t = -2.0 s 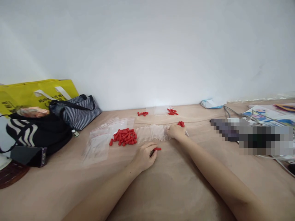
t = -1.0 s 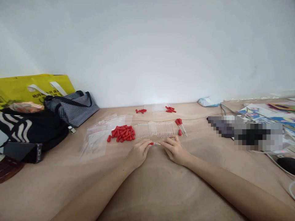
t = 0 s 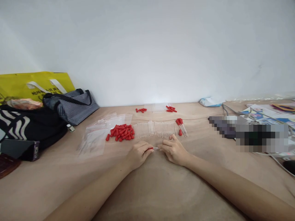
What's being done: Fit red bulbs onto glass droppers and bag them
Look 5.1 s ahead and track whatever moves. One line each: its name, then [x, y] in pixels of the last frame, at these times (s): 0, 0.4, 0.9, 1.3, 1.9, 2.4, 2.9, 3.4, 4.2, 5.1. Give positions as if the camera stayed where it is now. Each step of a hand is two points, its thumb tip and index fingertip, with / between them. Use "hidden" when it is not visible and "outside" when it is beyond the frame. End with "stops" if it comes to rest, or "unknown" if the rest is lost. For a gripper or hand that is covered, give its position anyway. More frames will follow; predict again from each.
red rubber bulb: [150, 149] [151, 149] [150, 148] [159, 128] [178, 122] stops
glass dropper tube: [159, 149] [159, 149] [157, 148] [168, 133] [183, 127] [183, 130] stops
red rubber bulb: [180, 133] [180, 133] [180, 133] [180, 133] [180, 133] [178, 133] [168, 139] [157, 148] [153, 146] [152, 142]
glass dropper tube: hidden hidden hidden hidden hidden hidden hidden [176, 129] [170, 123] [158, 142]
left hand: [153, 150]/[154, 151] [154, 150]/[154, 151] [154, 149]/[154, 150] [150, 146]/[151, 134] [151, 148]/[153, 144] [151, 148]/[153, 145] [152, 148]/[154, 141] [160, 154]/[163, 146] [156, 147]/[157, 145] [154, 142]/[155, 144]
right hand: [163, 147]/[159, 150] [160, 148]/[157, 151] [158, 149]/[155, 148] [170, 134]/[168, 134] [181, 125]/[183, 125] [179, 130]/[184, 133] [163, 138]/[166, 144] [175, 127]/[178, 128] [173, 128]/[173, 129] [166, 145]/[159, 142]

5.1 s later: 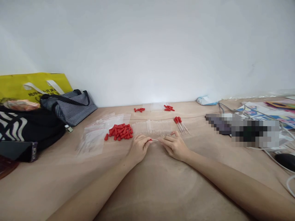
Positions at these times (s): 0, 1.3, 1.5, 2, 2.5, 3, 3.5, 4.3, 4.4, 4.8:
red rubber bulb: [150, 140] [150, 146] [149, 143] [177, 119] [181, 117] [179, 118] hidden hidden hidden hidden
glass dropper tube: [156, 141] [158, 145] [158, 141] [183, 124] [185, 122] [183, 124] hidden hidden hidden hidden
glass dropper tube: hidden hidden hidden hidden hidden hidden hidden [171, 127] [175, 122] [188, 118]
left hand: [152, 141]/[153, 143] [154, 147]/[154, 149] [152, 145]/[154, 143] [154, 150]/[158, 146] stops
right hand: [164, 143]/[157, 140] [160, 146]/[157, 147] [162, 143]/[159, 143] [181, 123]/[181, 124] [184, 122]/[184, 121] [181, 124]/[181, 123] [174, 126]/[176, 128] [172, 124]/[173, 129] [177, 121]/[177, 125] [189, 117]/[187, 122]

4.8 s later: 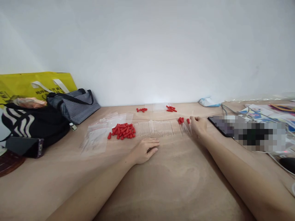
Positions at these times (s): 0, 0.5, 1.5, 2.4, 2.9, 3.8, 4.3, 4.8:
glass dropper with red bulb: [196, 120] [194, 121] [190, 123] stops
glass dropper tube: [190, 118] [183, 123] [165, 136] [164, 137] [165, 136] [164, 137] [162, 139] [159, 141]
red rubber bulb: hidden hidden hidden [125, 137] [126, 135] [140, 141] [149, 142] [150, 141]
left hand: [157, 149]/[162, 146] [156, 148]/[160, 146] [126, 135]/[128, 133] [128, 138]/[127, 135] [126, 136]/[126, 135] [137, 143]/[141, 140] [149, 143]/[151, 142] [151, 143]/[153, 141]

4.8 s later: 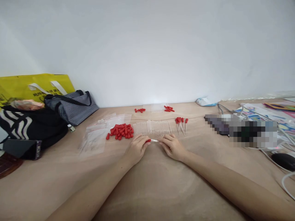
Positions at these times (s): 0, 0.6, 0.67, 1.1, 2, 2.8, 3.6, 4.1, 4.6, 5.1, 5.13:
glass dropper tube: [156, 141] [156, 146] [156, 146] [156, 147] [174, 122] [185, 127] hidden hidden hidden hidden hidden
red rubber bulb: [148, 141] [148, 145] [149, 146] [149, 148] [167, 114] [182, 121] hidden hidden hidden hidden hidden
glass dropper tube: hidden hidden hidden hidden hidden hidden [170, 128] [158, 139] [159, 138] [157, 142] [157, 142]
red rubber bulb: hidden hidden hidden hidden hidden hidden hidden [123, 127] [143, 146] [148, 143] [147, 142]
left hand: [149, 143]/[151, 141] [150, 146]/[151, 148] [151, 148]/[151, 149] [152, 149]/[152, 151] [147, 145]/[148, 133] [147, 146]/[149, 143] [134, 136]/[133, 135] [127, 127]/[124, 128] [147, 145]/[147, 143] [148, 143]/[150, 145] [148, 143]/[149, 145]
right hand: [161, 144]/[157, 143] [161, 147]/[157, 146] [162, 146]/[158, 147] [160, 148]/[156, 149] [176, 126]/[172, 125] [186, 128]/[185, 126] [173, 128]/[174, 125] [168, 142]/[161, 139] [166, 141]/[161, 140] [164, 142]/[160, 143] [164, 142]/[160, 143]

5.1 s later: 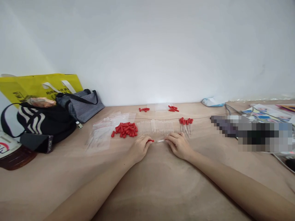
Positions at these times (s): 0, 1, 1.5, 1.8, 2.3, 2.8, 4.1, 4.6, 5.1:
glass dropper tube: [161, 141] [159, 143] [161, 146] [161, 147] [161, 147] [188, 123] hidden hidden hidden
red rubber bulb: [151, 141] [151, 142] [153, 147] [152, 148] [152, 147] [185, 115] hidden hidden hidden
glass dropper tube: hidden hidden hidden hidden hidden hidden [172, 128] [171, 126] [167, 139]
red rubber bulb: hidden hidden hidden hidden hidden hidden [131, 133] [133, 133] [153, 144]
left hand: [152, 142]/[153, 143] [154, 144]/[154, 146] [156, 148]/[155, 150] [156, 149]/[155, 151] [156, 149]/[156, 149] [150, 144]/[151, 138] [137, 133]/[134, 132] [137, 133]/[134, 134] [151, 145]/[150, 145]
right hand: [168, 141]/[164, 142] [163, 146]/[160, 146] [164, 147]/[162, 149] [163, 148]/[161, 150] [162, 148]/[160, 148] [187, 123]/[186, 121] [174, 127]/[175, 126] [176, 132]/[171, 128] [172, 141]/[170, 141]

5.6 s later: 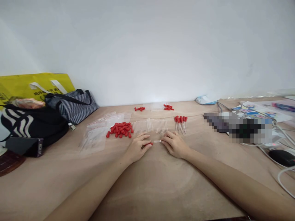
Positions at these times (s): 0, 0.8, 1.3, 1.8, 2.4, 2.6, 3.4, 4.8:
left hand: [151, 145]/[153, 143] [153, 146]/[154, 148] [153, 148]/[155, 148] [153, 148]/[154, 148] [151, 147]/[151, 145] [152, 147]/[151, 147] [151, 145]/[151, 142] [123, 130]/[121, 129]
right hand: [163, 143]/[161, 143] [161, 144]/[157, 144] [160, 146]/[158, 147] [159, 146]/[157, 149] [162, 144]/[159, 144] [161, 145]/[158, 147] [160, 143]/[159, 144] [169, 127]/[171, 129]

